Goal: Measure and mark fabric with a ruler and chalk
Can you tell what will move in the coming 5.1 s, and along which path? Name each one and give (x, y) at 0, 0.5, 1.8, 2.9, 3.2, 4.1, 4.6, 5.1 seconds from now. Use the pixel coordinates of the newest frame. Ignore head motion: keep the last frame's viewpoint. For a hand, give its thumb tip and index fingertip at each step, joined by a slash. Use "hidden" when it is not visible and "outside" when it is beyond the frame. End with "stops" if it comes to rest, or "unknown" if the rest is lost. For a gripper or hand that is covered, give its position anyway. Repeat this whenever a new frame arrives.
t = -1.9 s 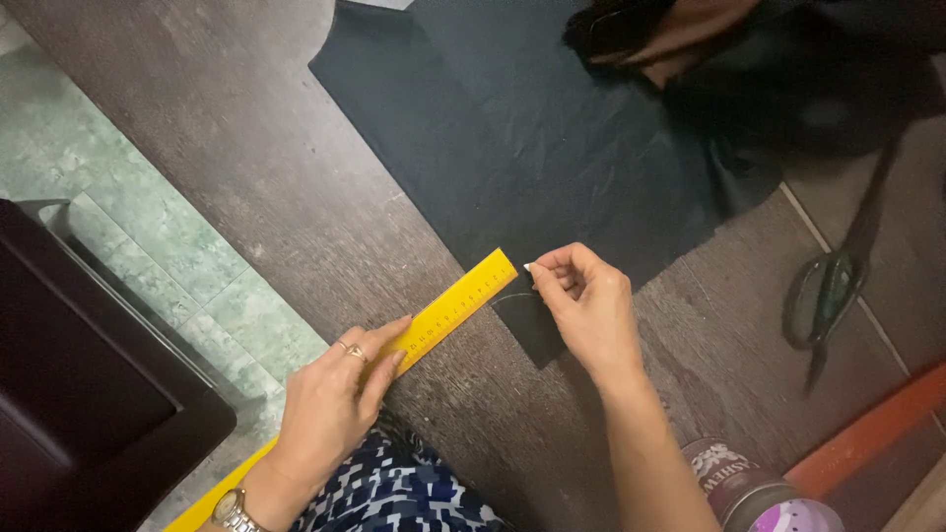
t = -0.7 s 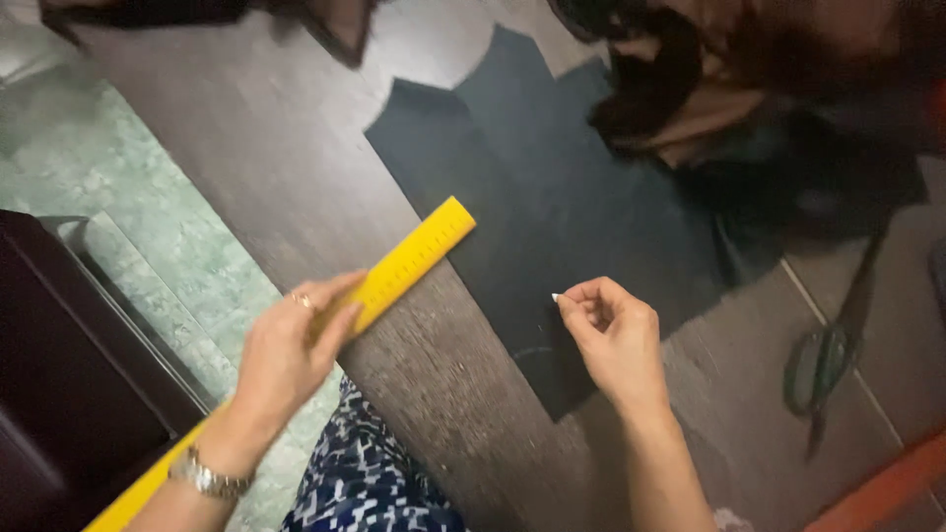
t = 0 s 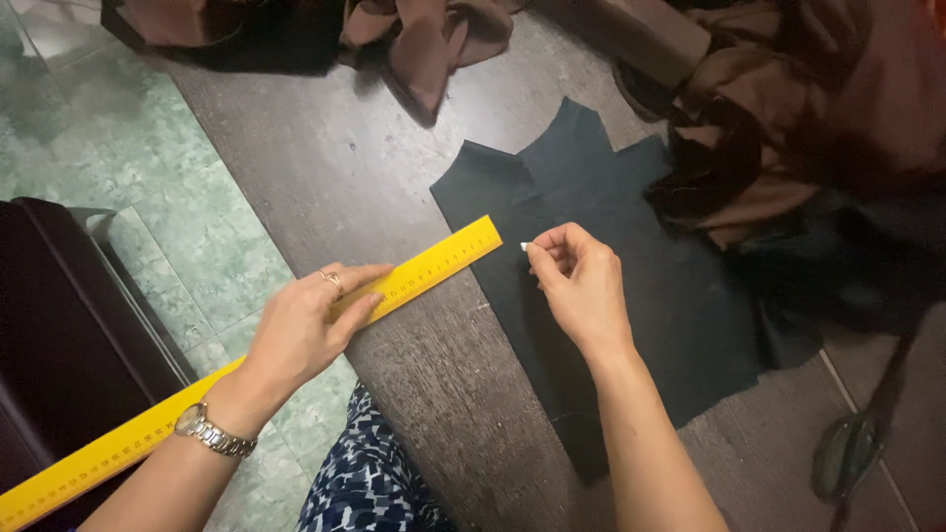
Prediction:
long yellow ruler: (244, 377) (246, 372) (397, 277) (523, 345) (521, 349) (515, 348) (512, 344) (511, 341)
small white tailor's chalk: (525, 247) (523, 239) (675, 341) outside outside outside stops
left hand: (374, 296)/(390, 272) (376, 295)/(393, 272) (498, 315)/(514, 276) (426, 208)/(474, 190) (426, 216)/(467, 198) (402, 134)/(393, 121) (395, 133)/(383, 128) (400, 135)/(392, 128)
right hand: (533, 251)/(531, 252) (529, 245)/(528, 246) (682, 342)/(685, 339) outside outside outside outside outside

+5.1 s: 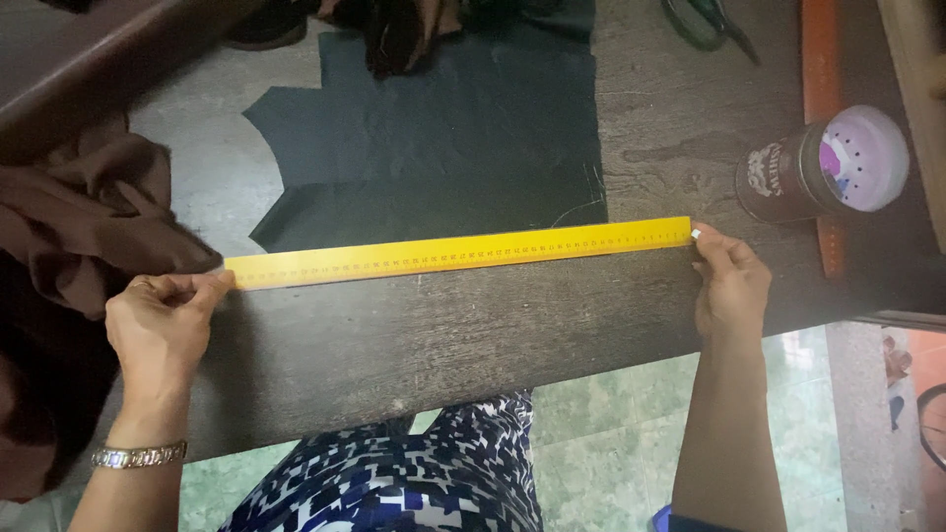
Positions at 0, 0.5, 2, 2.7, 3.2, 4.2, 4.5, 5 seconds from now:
small white tailor's chalk: (696, 233) (695, 236) (690, 236) (697, 235) (696, 237) (308, 237) (358, 233) (441, 226)
left hand: (224, 276)/(215, 280) (221, 278)/(215, 287) (223, 276)/(216, 284) (225, 276)/(216, 282) (225, 274)/(215, 277) (429, 325)/(408, 267) (441, 339)/(400, 277) (438, 340)/(441, 255)
right hand: (699, 235)/(700, 240) (698, 237)/(698, 237) (695, 243)/(697, 239) (700, 240)/(701, 241) (699, 240)/(702, 245) (320, 235)/(319, 233) (293, 236)/(293, 241) (362, 225)/(367, 229)

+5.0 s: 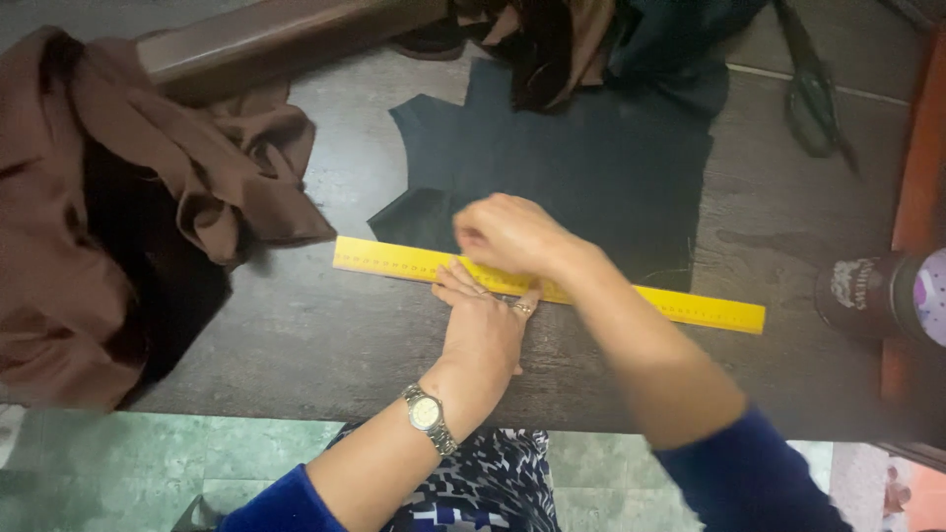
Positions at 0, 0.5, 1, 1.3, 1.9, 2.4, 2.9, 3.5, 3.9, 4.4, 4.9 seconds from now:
long yellow ruler: (547, 287) (537, 285) (535, 287) (546, 288) (548, 289) (547, 294) (606, 189) (630, 287) (668, 384) (705, 408) (726, 415)
small white tailor's chalk: (544, 265) (619, 278) (671, 298) (681, 329) (683, 348) (702, 341) (729, 291) (631, 271) (645, 361) (674, 388) (729, 322)
left hand: (512, 370)/(532, 290) (513, 367)/(539, 286) (510, 355)/(539, 282) (505, 345)/(510, 291) (497, 297)/(500, 268) (503, 301)/(497, 281) (545, 258)/(543, 258) (658, 411)/(659, 412) (604, 301)/(608, 305) (640, 317)/(641, 324) (655, 335)/(665, 348)
right hand: (473, 246)/(476, 250) (633, 283)/(626, 283) (674, 310)/(676, 304) (687, 336)/(687, 333) (684, 354)/(685, 345) (703, 350)/(702, 338) (732, 299)/(732, 287) (634, 276)/(626, 271) (649, 366)/(639, 365) (679, 386)/(670, 396) (736, 330)/(726, 326)

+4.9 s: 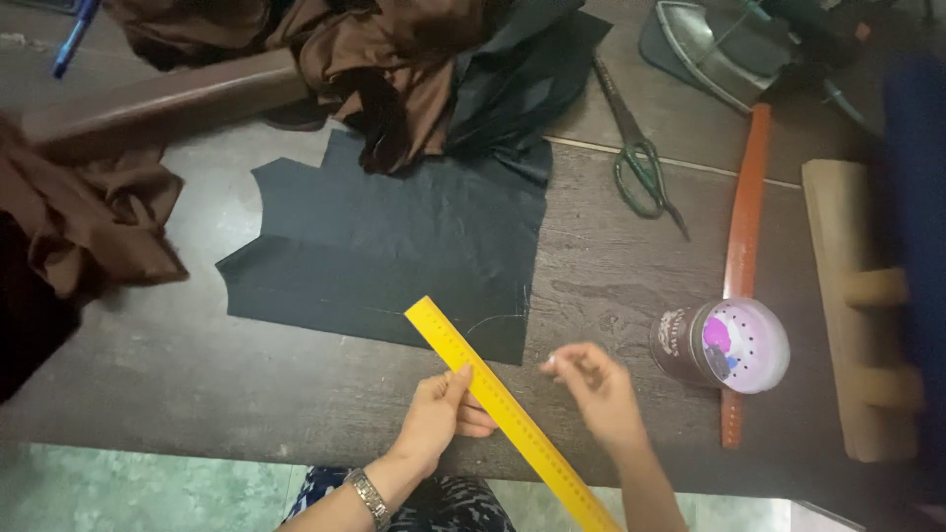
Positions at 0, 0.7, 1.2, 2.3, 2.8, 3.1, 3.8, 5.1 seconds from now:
long yellow ruler: (535, 446) (541, 467) (544, 450) (545, 443) stops
small white tailor's chalk: (551, 359) (491, 284) (477, 278) (476, 279) (478, 280) (479, 279) (469, 283) (461, 288)
left hand: (473, 367)/(492, 382) (498, 397)/(512, 423) (495, 382)/(514, 405) (494, 380)/(514, 401) stops
right hand: (556, 366)/(550, 363) (494, 286)/(486, 281) (481, 279)/(479, 279) (480, 281)/(479, 282) (481, 282)/(481, 283) (483, 281)/(482, 281) (473, 285)/(472, 286) (469, 285)/(470, 288)

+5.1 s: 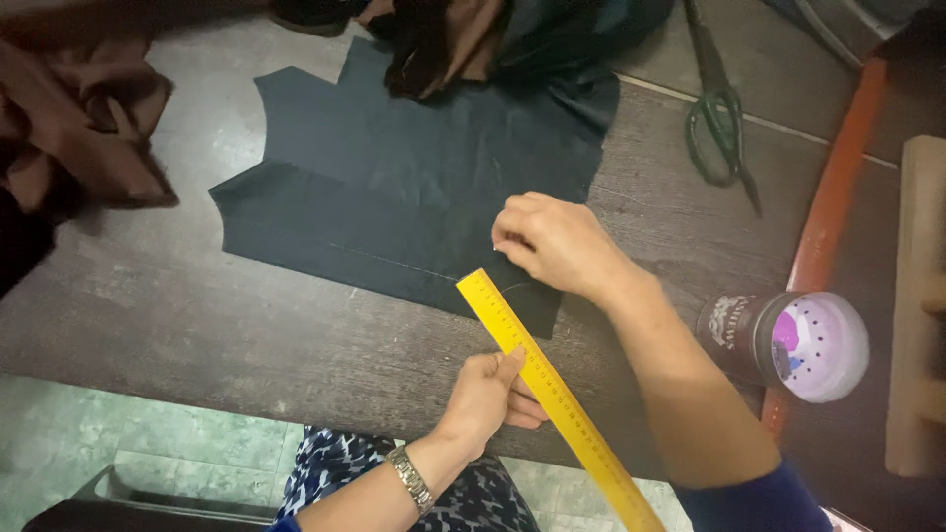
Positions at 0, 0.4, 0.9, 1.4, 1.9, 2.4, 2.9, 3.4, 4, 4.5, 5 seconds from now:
long yellow ruler: (576, 426) (568, 425) (570, 423) (567, 423) (568, 425) (553, 432) (555, 431) (556, 428) (559, 429) (543, 428) (536, 428)
small white tailor's chalk: (495, 247) (510, 244) (512, 242) (498, 251) (519, 249) (541, 246) (546, 246) (540, 244) (523, 248) (574, 245) (577, 249)
left hand: (522, 348)/(543, 379) (532, 349)/(545, 373) (530, 345)/(547, 374) (528, 344)/(543, 375) (528, 344)/(542, 376) (538, 344)/(543, 377) (538, 341)/(544, 373) (538, 337)/(544, 372) stops
right hand: (505, 244)/(505, 249) (515, 242)/(520, 246) (517, 242)/(520, 244) (503, 247)/(509, 252) (502, 253)/(507, 257) (552, 251)/(549, 250) (556, 250)/(553, 247) (551, 246)/(547, 243) (529, 249)/(529, 252) (585, 251)/(583, 249) (586, 256)/(586, 252)

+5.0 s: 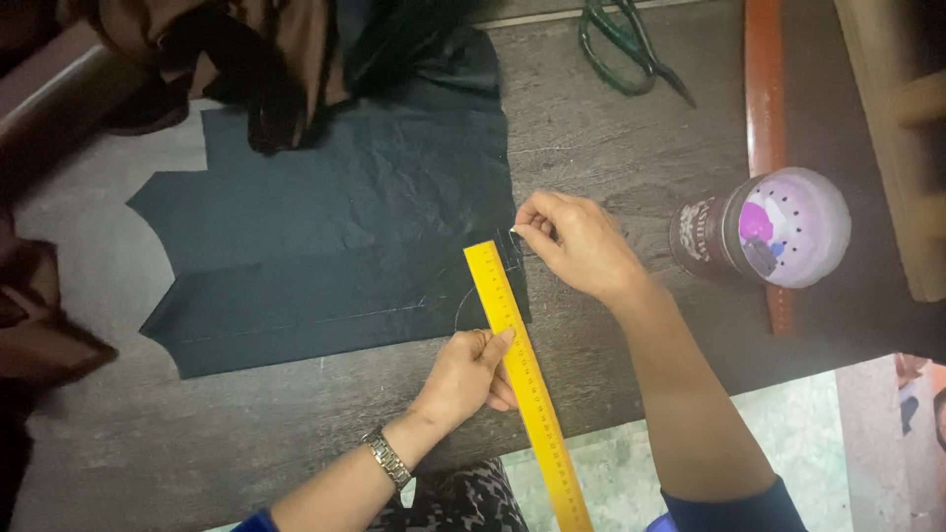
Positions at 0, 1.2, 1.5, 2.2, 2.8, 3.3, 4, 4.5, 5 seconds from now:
long yellow ruler: (541, 420) (543, 419) (543, 420) (547, 420) (551, 416) (552, 418) (477, 415) (386, 421) (400, 412)
small white tailor's chalk: (513, 229) (490, 237) (499, 234) (519, 228) (512, 228) (540, 256) (578, 295) (580, 281) (525, 324)
left hand: (516, 329)/(521, 363) (513, 329)/(522, 361) (513, 328)/(523, 363) (519, 328)/(528, 359) (521, 325)/(530, 358) (521, 325)/(532, 359) (418, 349)/(444, 367) (208, 382)/(260, 376) (207, 422)/(254, 403)
right hand: (525, 232)/(523, 228) (498, 233)/(499, 237) (512, 224)/(507, 233) (530, 229)/(531, 233) (525, 228)/(523, 228) (504, 233)/(505, 236) (581, 296)/(587, 298) (578, 290)/(571, 270) (526, 334)/(521, 329)

